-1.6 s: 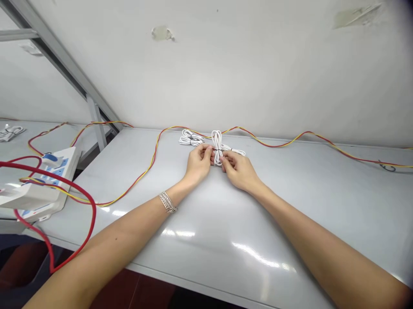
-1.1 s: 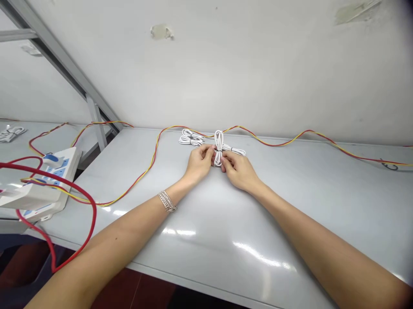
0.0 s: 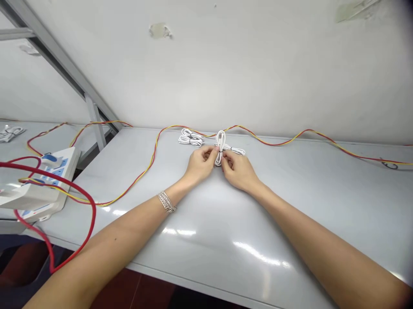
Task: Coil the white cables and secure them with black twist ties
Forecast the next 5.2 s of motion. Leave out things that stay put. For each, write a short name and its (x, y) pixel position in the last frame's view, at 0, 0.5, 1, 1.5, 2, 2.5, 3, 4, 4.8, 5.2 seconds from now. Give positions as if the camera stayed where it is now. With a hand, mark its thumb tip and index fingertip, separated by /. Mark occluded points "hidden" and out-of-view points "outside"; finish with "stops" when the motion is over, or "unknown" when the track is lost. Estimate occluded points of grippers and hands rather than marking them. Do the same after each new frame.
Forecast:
left hand: (221, 148)/(221, 154) (219, 149)/(221, 154) (218, 148)/(219, 154) (219, 148)/(218, 154) (221, 148)/(220, 156) (220, 151)/(219, 161) (221, 150)/(221, 160) (222, 149)/(215, 165) stops

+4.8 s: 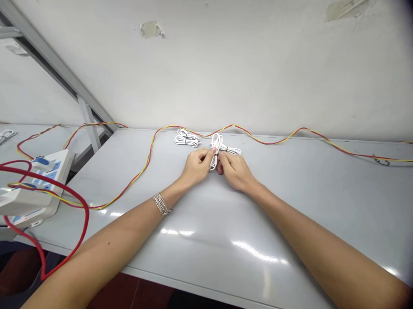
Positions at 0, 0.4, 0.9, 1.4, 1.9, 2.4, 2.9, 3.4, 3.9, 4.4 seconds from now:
coiled white cable: (216, 150) (215, 151) (205, 142) (203, 146) hidden hidden hidden hidden hidden hidden
coiled white cable: (228, 149) (228, 149) (228, 149) (226, 147) (217, 143) (216, 144) (215, 144) (215, 146) (217, 147) (218, 147)
black twist tie: (227, 149) (227, 149) (227, 149) (226, 147) (219, 145) stops
left hand: (219, 147)/(209, 166) (218, 148)/(211, 163) (205, 146)/(200, 145) (206, 152)/(205, 146) (219, 151)/(217, 149) (213, 150)/(214, 150) (214, 150)/(214, 151) (215, 151)/(215, 152) (214, 152)/(214, 156) (218, 153)/(214, 155)
right hand: (219, 153)/(221, 169) (219, 153)/(221, 168) (230, 155)/(234, 141) (232, 153)/(228, 149) (222, 152)/(220, 148) (222, 152)/(220, 149) (221, 153)/(220, 149) (220, 153)/(220, 150) (223, 152)/(223, 151) (223, 152)/(224, 151)

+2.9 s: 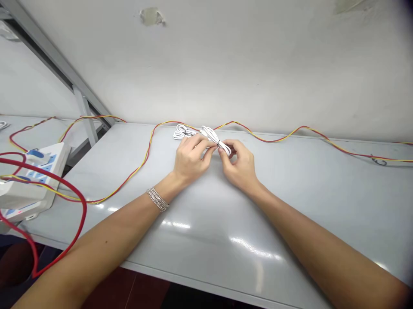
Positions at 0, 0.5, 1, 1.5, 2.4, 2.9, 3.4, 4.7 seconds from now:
left hand: (215, 146)/(215, 147) (215, 148)/(215, 148) (214, 149)/(214, 152) (218, 149)/(215, 152) (226, 163)/(220, 155) (227, 164)/(220, 155) (226, 165)/(220, 155) (223, 149)/(220, 157)

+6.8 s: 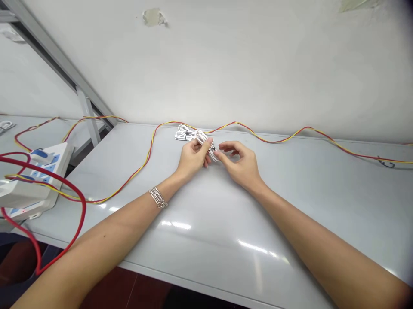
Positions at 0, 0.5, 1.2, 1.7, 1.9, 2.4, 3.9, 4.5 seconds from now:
coiled white cable: (208, 144) (210, 148) (212, 150) stops
left hand: (216, 137)/(211, 147) (218, 138)/(212, 150) (221, 140)/(213, 153) (223, 143)/(215, 152) (223, 143)/(215, 153) (222, 142)/(214, 150) (218, 140)/(211, 155) (217, 140)/(212, 155)

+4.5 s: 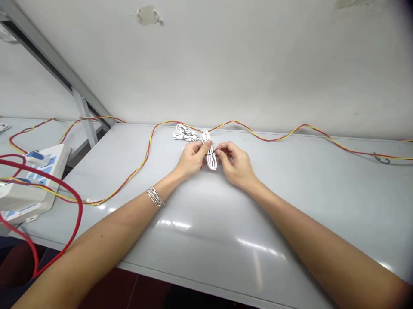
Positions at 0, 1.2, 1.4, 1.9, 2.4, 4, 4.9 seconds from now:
coiled white cable: (209, 150) (209, 149) (208, 148) (209, 148) (203, 143) (199, 142) hidden
left hand: (214, 139)/(209, 155) (217, 141)/(214, 151) (217, 140)/(215, 147) (215, 139)/(215, 145) (202, 128)/(204, 141) (217, 141)/(209, 150) unknown

